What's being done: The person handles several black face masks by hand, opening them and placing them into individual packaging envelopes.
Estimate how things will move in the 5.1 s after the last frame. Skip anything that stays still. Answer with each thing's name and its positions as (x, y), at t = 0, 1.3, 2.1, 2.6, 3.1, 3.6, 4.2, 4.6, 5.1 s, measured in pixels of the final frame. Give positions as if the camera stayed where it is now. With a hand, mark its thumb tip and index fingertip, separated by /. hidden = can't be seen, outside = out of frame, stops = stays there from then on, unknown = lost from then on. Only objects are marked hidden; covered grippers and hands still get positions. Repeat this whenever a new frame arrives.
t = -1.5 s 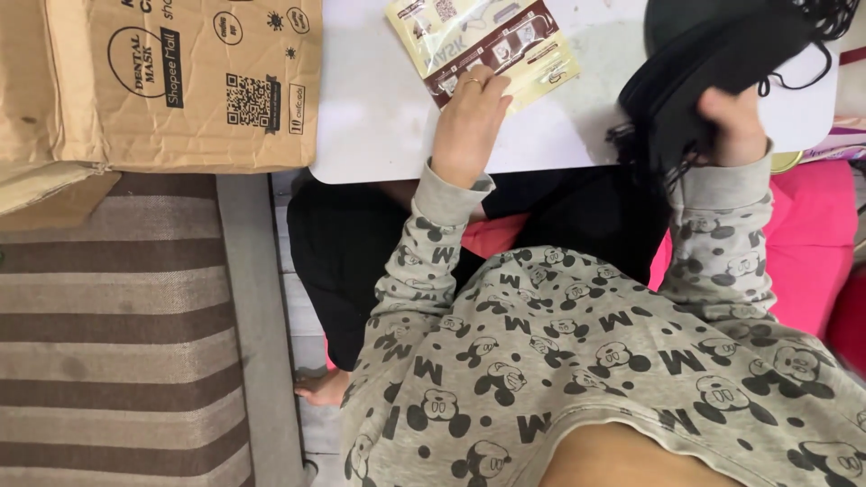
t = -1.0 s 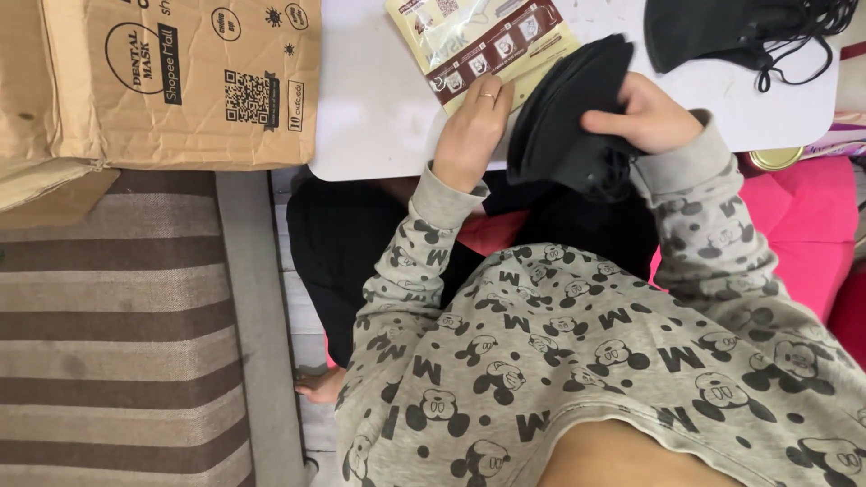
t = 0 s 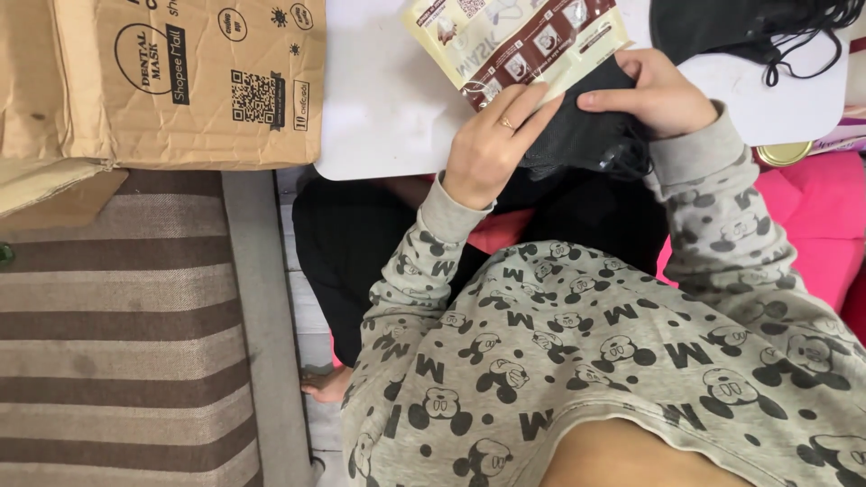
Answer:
stack of black face masks: (582, 124) (576, 117) (552, 52) (605, 53) (612, 48) (567, 57) (569, 70) (585, 86) (590, 86)
cream and brown mask pouch: (517, 41) (532, 42) (428, 39) (479, 48) (490, 45) (452, 35) (497, 49) (513, 51) (524, 56)
left hand: (529, 102)/(556, 92) (545, 98)/(532, 66) (501, 65)/(473, 45) (549, 83)/(502, 45) (560, 87)/(523, 57) (517, 76)/(491, 49) (529, 87)/(503, 51) (538, 98)/(510, 56) (557, 106)/(538, 69)
right hand: (577, 101)/(584, 88) (573, 95)/(590, 77) (672, 76)/(695, 44) (558, 105)/(552, 132) (565, 100)/(559, 117) (584, 135)/(555, 130) (588, 130)/(588, 95) (591, 122)/(622, 64) (584, 113)/(598, 85)

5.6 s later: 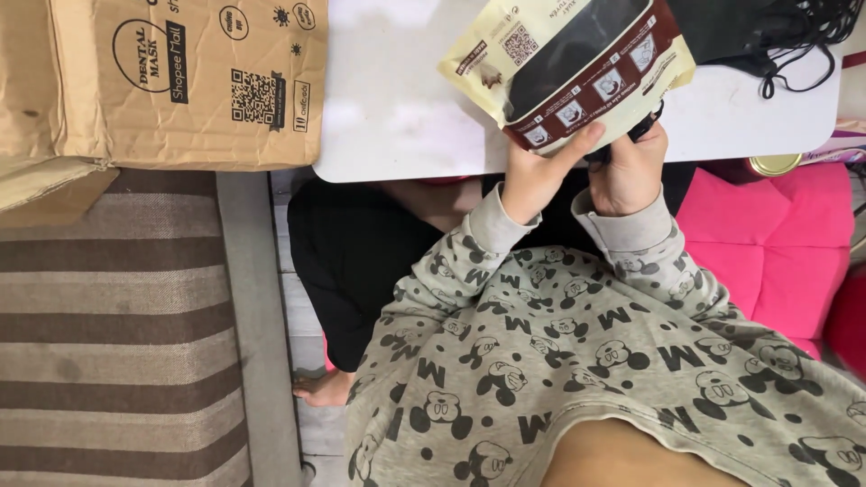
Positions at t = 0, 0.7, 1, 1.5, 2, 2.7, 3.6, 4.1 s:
stack of black face masks: (593, 74) (567, 66) (570, 67) (535, 56) (587, 41) (620, 59) (615, 48) (627, 73)
cream and brown mask pouch: (571, 70) (565, 70) (570, 71) (544, 59) (614, 33) (613, 50) (618, 44) (613, 50)
left hand: (599, 133)/(570, 85) (553, 102)/(543, 73) (558, 107)/(547, 77) (527, 97)/(504, 61) (568, 115)/(605, 108) (638, 53)/(640, 6) (588, 4)/outside (644, 83)/(608, 32)
right hand: (596, 112)/(604, 96) (558, 131)/(564, 98) (572, 138)/(560, 102) (599, 130)/(579, 95) (637, 84)/(645, 63) (652, 50)/(634, 44) (708, 6)/(668, 1) (706, 14)/outside

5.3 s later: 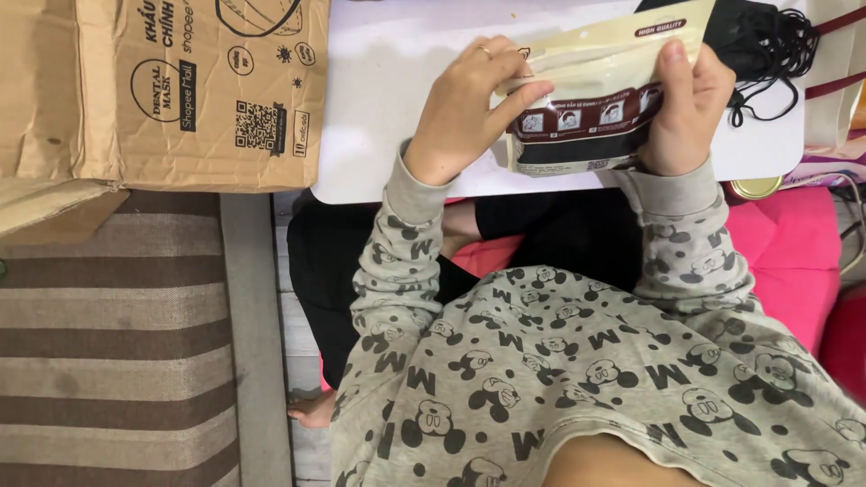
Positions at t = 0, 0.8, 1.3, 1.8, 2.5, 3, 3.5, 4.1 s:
stack of black face masks: (585, 135) (584, 137) (596, 137) (599, 136) (581, 144) (586, 143) (585, 154) (583, 147)
left hand: (548, 86)/(519, 92) (558, 85)/(521, 62) (590, 101)/(592, 72) (621, 114)/(569, 72) (570, 83)/(550, 95) (569, 78)/(540, 80) (564, 87)/(540, 84) (550, 89)/(513, 119)
right hand: (675, 43)/(654, 70) (658, 54)/(652, 68) (655, 70)/(649, 54) (650, 69)/(645, 57) (622, 57)/(621, 67) (665, 48)/(659, 59) (625, 69)/(654, 71) (632, 70)/(682, 87)

